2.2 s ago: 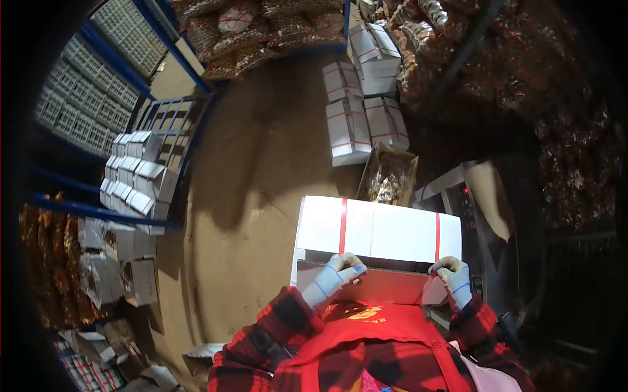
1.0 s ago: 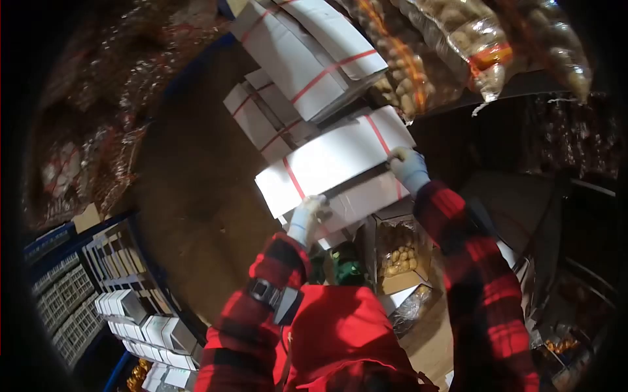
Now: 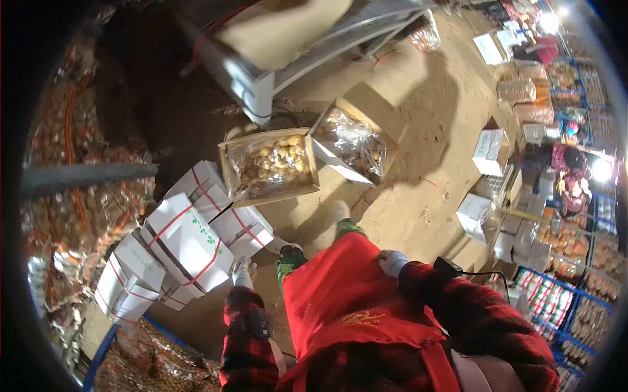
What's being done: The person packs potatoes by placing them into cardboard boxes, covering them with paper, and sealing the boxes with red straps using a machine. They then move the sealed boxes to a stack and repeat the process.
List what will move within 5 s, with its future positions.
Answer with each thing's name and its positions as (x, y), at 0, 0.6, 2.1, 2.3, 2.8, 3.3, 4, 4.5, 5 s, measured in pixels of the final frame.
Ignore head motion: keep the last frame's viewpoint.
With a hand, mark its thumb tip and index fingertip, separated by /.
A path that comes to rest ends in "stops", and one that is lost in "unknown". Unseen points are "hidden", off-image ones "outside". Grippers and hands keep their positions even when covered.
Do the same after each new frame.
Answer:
white cardboard box of potatoes: (350, 142) (350, 142) (421, 158) (473, 154) (503, 74) outside outside outside outside
left hand: (246, 260)/(243, 257) (340, 183)/(336, 179) (382, 146)/(363, 148) (443, 127)/(419, 120) (466, 29)/(437, 18) unknown
right hand: (380, 261)/(377, 261) (418, 194)/(416, 197) (454, 186)/(454, 191) (496, 199)/(494, 201) (534, 151)/(533, 155) (485, 14)/(485, 19) outside outside outside

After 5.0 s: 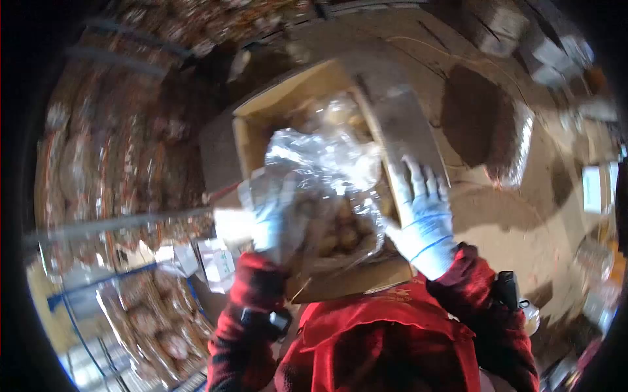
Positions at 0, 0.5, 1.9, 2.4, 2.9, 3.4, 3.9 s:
white cardboard box of potatoes: (322, 184) (324, 185) (214, 238) stops
white and brown paper liner sheet: hidden hidden (172, 223) (208, 219) (165, 288) (128, 276) (326, 192)
white and brown square paper sheet: hidden (222, 224) (204, 208) (131, 168) (221, 229) (222, 210) (222, 210)
left hand: (301, 206)/(294, 180) (214, 229)/(204, 224) (186, 232)/(195, 228) (195, 233)/(198, 230) (183, 305)/(172, 302) (145, 250)/(147, 230) (290, 148)/(282, 128)
right hand: (387, 218)/(395, 163) (344, 215)/(348, 199) (190, 209)/(192, 206) (129, 227)/(117, 210) (223, 233)/(222, 232) (328, 301)/(315, 293) (345, 255)/(325, 240)

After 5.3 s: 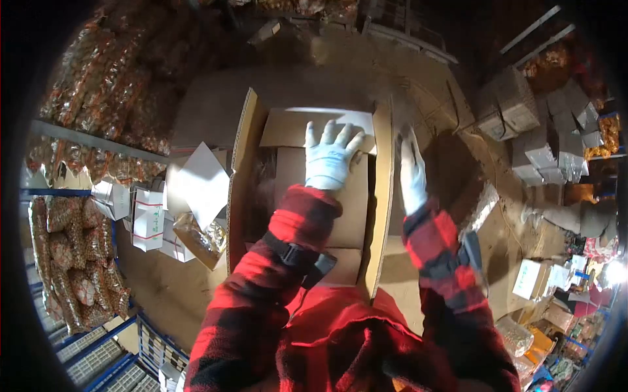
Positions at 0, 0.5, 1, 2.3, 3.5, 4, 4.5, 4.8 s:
white cardboard box of potatoes: (312, 196) (296, 197) (303, 186) (288, 185) (204, 152) (221, 147) (271, 152) (309, 177)
red plastic strap: hidden hidden (237, 153) (237, 153) (237, 153) (209, 125) (349, 143) (407, 111)
left hand: (357, 153)/(361, 133) (255, 163)/(259, 137) (305, 160)/(291, 129) (292, 201)/(291, 168) (199, 172)/(184, 164) (159, 95)/(157, 88) (419, 118)/(428, 119) (367, 101)/(370, 82)
right hand: (404, 140)/(403, 125) (343, 122)/(349, 105) (328, 123)/(332, 104) (306, 158)/(333, 125) (282, 183)/(299, 147) (287, 184)/(302, 144) (322, 171)/(343, 154) (367, 129)/(360, 130)

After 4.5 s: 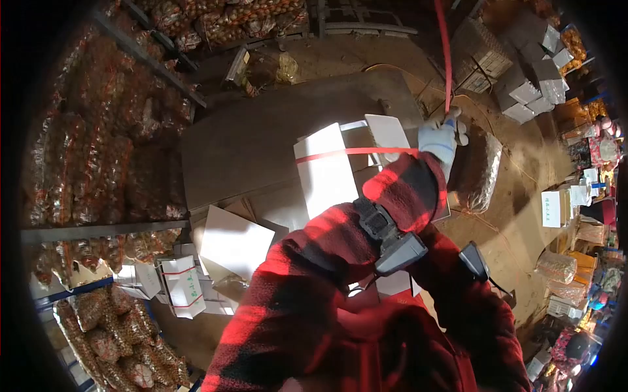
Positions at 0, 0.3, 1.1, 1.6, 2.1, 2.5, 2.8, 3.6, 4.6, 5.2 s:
white cardboard box of potatoes: (358, 191) (387, 211) (388, 194) (390, 194) (403, 196) (404, 194) (405, 189) (387, 205) (374, 218) (369, 139)
red plastic strap: (378, 150) (416, 102) (394, 156) (395, 146) (429, 145) (417, 132) (402, 147) (393, 142) (356, 141) (342, 68)
left hand: (454, 115)/(460, 113) (403, 110)/(398, 90) (379, 123)/(368, 92) (377, 128)/(373, 99) (377, 126)/(378, 106) (379, 123)/(375, 107) (374, 126)/(379, 110) (381, 123)/(369, 105) (337, 267)/(340, 259) (339, 206)/(338, 203)
right hand: (385, 189)/(398, 167) (402, 135)/(394, 137) (465, 162)/(464, 168) (425, 143)/(422, 142) (505, 157)/(497, 153) (440, 145)/(439, 151) (401, 156)/(399, 158) (443, 247)/(449, 212) (418, 292)/(435, 248) (407, 203)/(422, 166)

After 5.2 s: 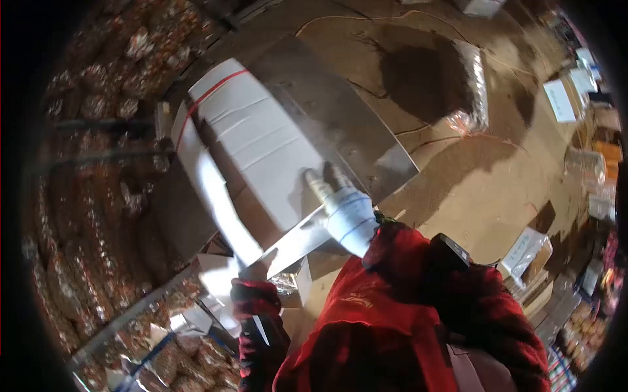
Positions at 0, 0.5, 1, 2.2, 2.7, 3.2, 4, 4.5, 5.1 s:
white cardboard box of potatoes: (250, 162) (216, 174) (199, 187) (220, 153) (237, 133) (251, 124) (244, 125) (228, 142) (222, 171)
red plastic strap: hidden (191, 250) (220, 234) (295, 153) (316, 147) (329, 106) (357, 160) (309, 157) (230, 202)
left hand: (263, 235)/(268, 226) (223, 224)/(214, 221) (173, 258)/(174, 255) (272, 160)/(257, 131) (271, 154)/(260, 127) (271, 154)/(264, 121) (272, 153)/(261, 126) (273, 156)/(261, 130) (207, 231)/(204, 217)
right hand: (313, 216)/(307, 169) (232, 222)/(215, 184) (231, 221)/(209, 193) (323, 133)/(322, 136) (371, 125)/(372, 128) (375, 111)/(374, 113) (342, 120)/(346, 120) (329, 135)/(324, 130) (290, 166)/(278, 141)

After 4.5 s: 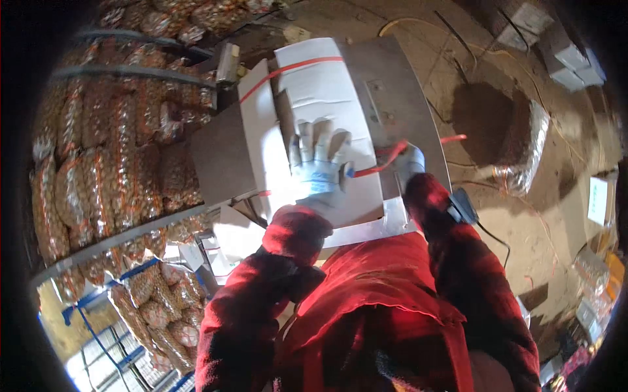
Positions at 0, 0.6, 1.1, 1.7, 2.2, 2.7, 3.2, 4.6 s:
white cardboard box of potatoes: (309, 135) (292, 160) (283, 162) (295, 157) (296, 230) (309, 343) (275, 354) (207, 326)
red plastic strap: (285, 69) (285, 69) (286, 66) (289, 70) (313, 75) (352, 245) (279, 290) (212, 295)
red plastic strap: (371, 170) (295, 198) (283, 198) (290, 189) (288, 256) (295, 345) (272, 363) (204, 334)
left hand: (348, 167)/(346, 138) (259, 214)/(259, 198) (293, 227)/(305, 214) (289, 189)/(291, 176) (303, 280)/(307, 274) (315, 359)/(320, 356) (282, 366)/(287, 365) (208, 335)/(209, 335)
right hand: (395, 153)/(392, 146) (356, 178)/(356, 152) (348, 182)/(350, 155) (292, 83)/(265, 71) (303, 153)/(271, 138) (332, 352)/(315, 336) (277, 344)/(266, 334) (203, 312)/(201, 303)

